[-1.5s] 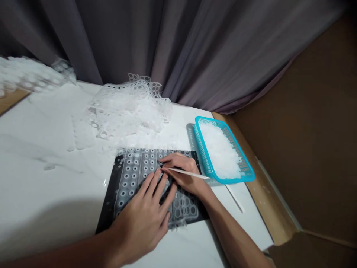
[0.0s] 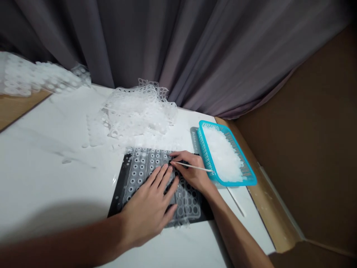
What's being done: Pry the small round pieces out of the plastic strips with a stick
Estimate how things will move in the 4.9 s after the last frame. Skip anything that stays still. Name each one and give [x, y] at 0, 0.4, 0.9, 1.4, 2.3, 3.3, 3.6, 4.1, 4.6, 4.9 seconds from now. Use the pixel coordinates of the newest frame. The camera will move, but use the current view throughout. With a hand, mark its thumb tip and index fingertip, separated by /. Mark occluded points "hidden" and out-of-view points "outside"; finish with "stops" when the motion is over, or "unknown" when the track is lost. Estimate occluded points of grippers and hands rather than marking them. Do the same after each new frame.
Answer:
white stick: [192, 166] [192, 170] [189, 180] [234, 153] [190, 164] [226, 161] [192, 160] [186, 176] [214, 153] [243, 153]
right hand: [173, 161]/[172, 163] [174, 162]/[172, 164] [174, 161]/[168, 162] [210, 141]/[208, 142] [168, 160]/[168, 164] [198, 146]/[198, 148] [172, 155]/[172, 156] [173, 158]/[168, 159] [191, 139]/[189, 142] [211, 141]/[212, 145]

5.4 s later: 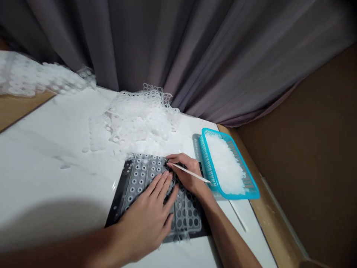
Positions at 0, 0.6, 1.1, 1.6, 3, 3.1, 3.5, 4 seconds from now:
white stick: [190, 172] [190, 173] [187, 169] [234, 162] [182, 172] [184, 164] [200, 157] [208, 167]
left hand: [177, 214]/[180, 185] [178, 215]/[179, 186] [174, 213]/[180, 187] [173, 211]/[184, 188] [169, 212]/[180, 187] stops
right hand: [169, 163]/[168, 164] [168, 165]/[168, 169] [176, 155]/[170, 154] [211, 148]/[211, 151] [175, 157]/[169, 156] [174, 153]/[170, 151] [187, 143]/[183, 141] [186, 153]/[185, 153]

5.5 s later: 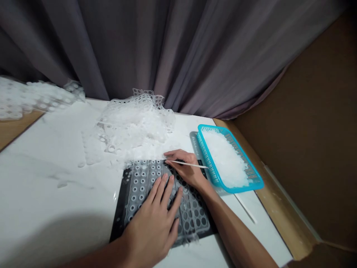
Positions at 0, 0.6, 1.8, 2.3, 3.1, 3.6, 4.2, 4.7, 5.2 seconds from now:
white stick: [187, 164] [181, 173] [202, 164] [190, 163] [188, 163] [184, 165] [189, 143] [200, 151] [190, 142]
left hand: [175, 216]/[183, 188] [181, 219]/[183, 188] stops
right hand: [167, 161]/[167, 162] [170, 161]/[163, 160] [178, 154]/[177, 156] [172, 156]/[171, 159] [171, 156]/[169, 159] [172, 156]/[167, 157] [171, 140]/[173, 145] [179, 146]/[179, 148] [175, 140]/[174, 142]

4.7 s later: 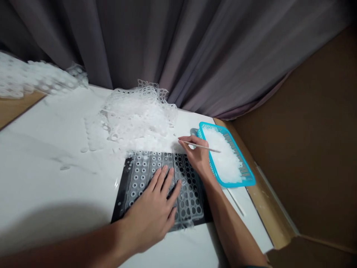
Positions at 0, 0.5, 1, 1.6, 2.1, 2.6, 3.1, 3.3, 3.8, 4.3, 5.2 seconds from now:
white stick: [200, 146] [190, 138] [240, 150] [184, 153] [180, 156] [190, 136] [254, 161] [237, 169] [196, 213] [199, 230] [198, 255]
left hand: [180, 208]/[183, 181] [179, 208]/[182, 180] [180, 209]/[182, 181] [179, 208]/[182, 180] [179, 208]/[182, 181] [179, 208]/[182, 181] [181, 228]/[192, 208] [189, 262]/[198, 234] outside/[191, 244] outside/[189, 248] outside/[189, 250]
right hand: [180, 140]/[180, 142] [177, 134]/[175, 136] [205, 138]/[205, 140] [167, 148]/[166, 149] [166, 146]/[163, 151] [171, 132]/[173, 138] [224, 149]/[224, 151] [206, 160]/[207, 165] [167, 225]/[170, 221] [173, 239]/[169, 236] [172, 237]/[177, 238]

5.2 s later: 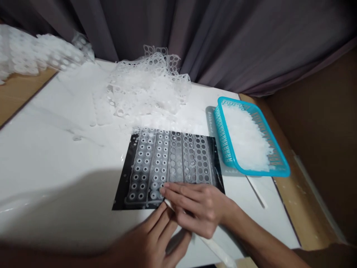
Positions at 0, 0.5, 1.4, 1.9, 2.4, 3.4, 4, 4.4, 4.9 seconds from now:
white stick: [201, 236] [198, 237] hidden hidden [256, 164] [209, 110] [287, 163] [216, 158] [202, 130]
left hand: [177, 244]/[192, 228] [179, 247]/[190, 227] [183, 265]/[202, 226] [175, 239]/[199, 210] [179, 237]/[195, 209] [179, 172]/[193, 163] [160, 126]/[161, 123] [158, 121]/[157, 116] [159, 121]/[160, 111]

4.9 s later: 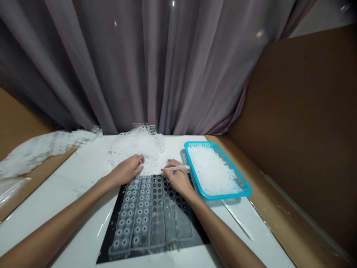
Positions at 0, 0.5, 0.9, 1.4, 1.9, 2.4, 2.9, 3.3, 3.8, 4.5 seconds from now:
white stick: [176, 169] [182, 168] [183, 158] [173, 201] [172, 215] [170, 233] [165, 215] [203, 179] [215, 173] [222, 146]
translucent plastic strip sheet with round pieces: [152, 210] [152, 208] [155, 191] [155, 197] stops
right hand: [166, 169]/[166, 172] [171, 164]/[169, 166] [173, 156]/[171, 158] [153, 210]/[153, 212] [154, 213]/[151, 218] [153, 218]/[154, 218] [150, 205]/[149, 208] [184, 170]/[181, 171] [196, 163]/[197, 164] [204, 146]/[206, 148]

